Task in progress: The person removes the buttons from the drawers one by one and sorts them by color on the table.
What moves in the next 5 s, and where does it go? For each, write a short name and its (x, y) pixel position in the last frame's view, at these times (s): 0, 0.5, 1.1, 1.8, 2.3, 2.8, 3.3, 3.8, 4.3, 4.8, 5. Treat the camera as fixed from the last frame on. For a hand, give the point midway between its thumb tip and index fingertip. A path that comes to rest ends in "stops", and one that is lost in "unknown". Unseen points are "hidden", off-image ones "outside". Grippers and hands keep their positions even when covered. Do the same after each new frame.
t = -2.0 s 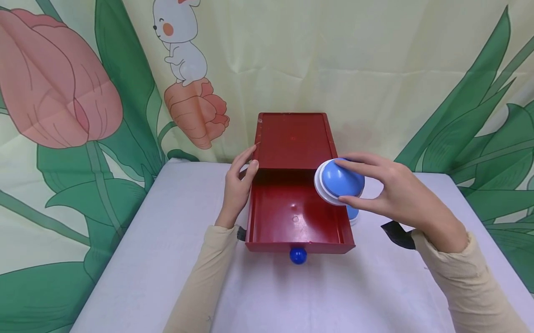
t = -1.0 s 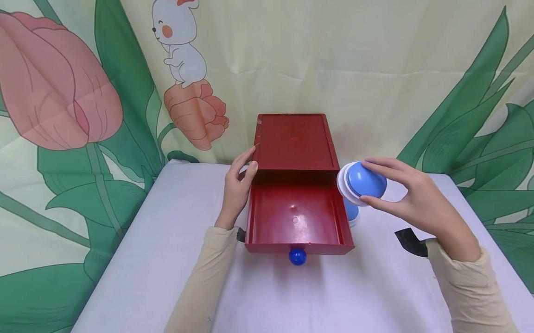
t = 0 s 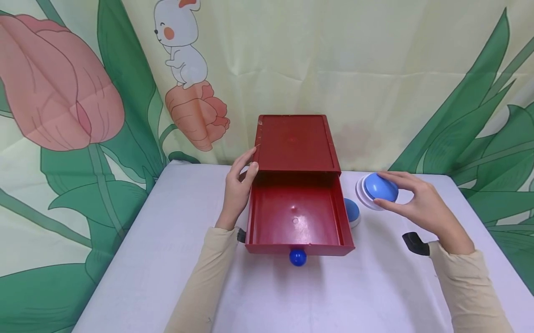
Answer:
blue button with white base: (377, 191) (379, 194) (380, 201) (379, 207) (378, 210) stops
right hand: (381, 190) (384, 194) (383, 199) (380, 206) (379, 209) (377, 210) (377, 211) (378, 207) (379, 200) (374, 195) (374, 196)

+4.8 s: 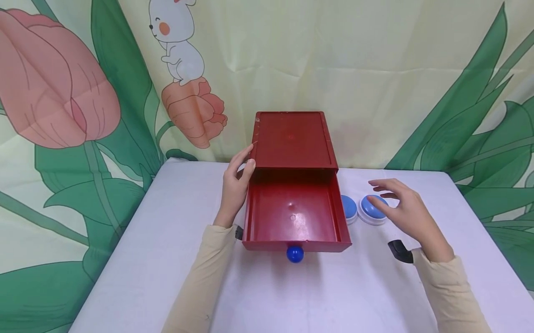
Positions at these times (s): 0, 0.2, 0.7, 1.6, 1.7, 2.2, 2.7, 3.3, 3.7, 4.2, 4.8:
right hand: (372, 192) (371, 193) (370, 199) (360, 226) (358, 230) (347, 244) (335, 254) (321, 261) (313, 260) (306, 254) (295, 253)

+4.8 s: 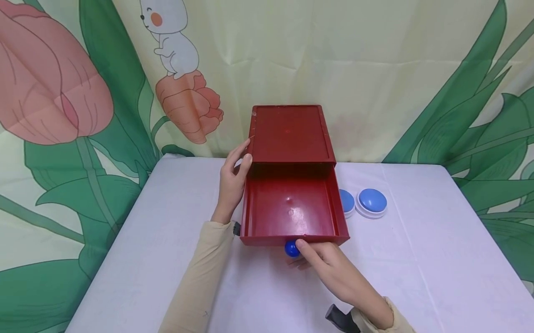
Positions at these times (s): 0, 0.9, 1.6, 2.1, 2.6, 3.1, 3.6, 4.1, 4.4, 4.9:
red drawer with blue knob: (293, 210) (293, 209) (292, 201) (292, 196) (292, 192) (291, 188) (291, 185) (291, 181) (291, 179) (291, 176)
right hand: (293, 248) (292, 246) (291, 236) (291, 229) (290, 223) (289, 214) (287, 205) (288, 197) (287, 191) (287, 185)

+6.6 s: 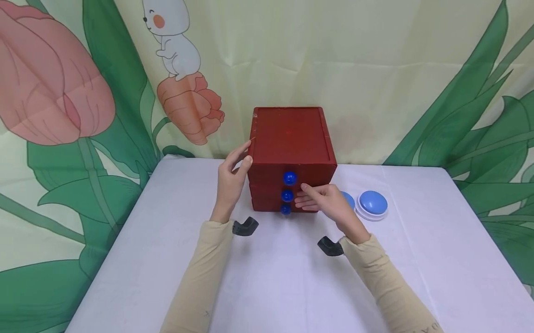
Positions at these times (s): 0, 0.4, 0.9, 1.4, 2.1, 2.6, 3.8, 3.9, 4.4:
red drawer with blue knob: (290, 192) (290, 192) (288, 192) (287, 195) (287, 197) (288, 199) (289, 204) stops
right hand: (301, 192) (292, 197) (288, 197) (288, 203) (288, 210) (289, 216) (290, 229) stops

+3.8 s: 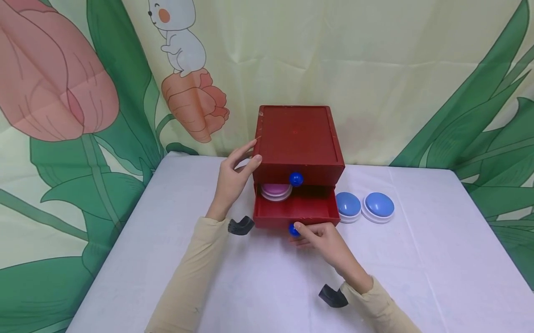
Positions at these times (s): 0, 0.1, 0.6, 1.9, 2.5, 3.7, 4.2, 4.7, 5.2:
red drawer with blue knob: (296, 206) (297, 207) (297, 209) (297, 217) (297, 221) stops
right hand: (295, 231) (296, 232) (295, 235) (297, 251) (296, 257) (302, 259) (310, 257) (314, 245) (314, 219)

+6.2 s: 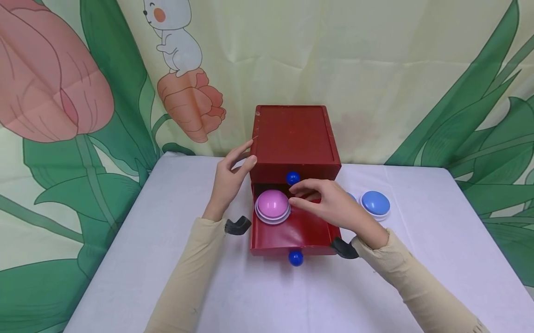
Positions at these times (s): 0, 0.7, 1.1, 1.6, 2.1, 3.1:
right hand: (294, 199) (287, 204) (285, 206) (276, 205) stops

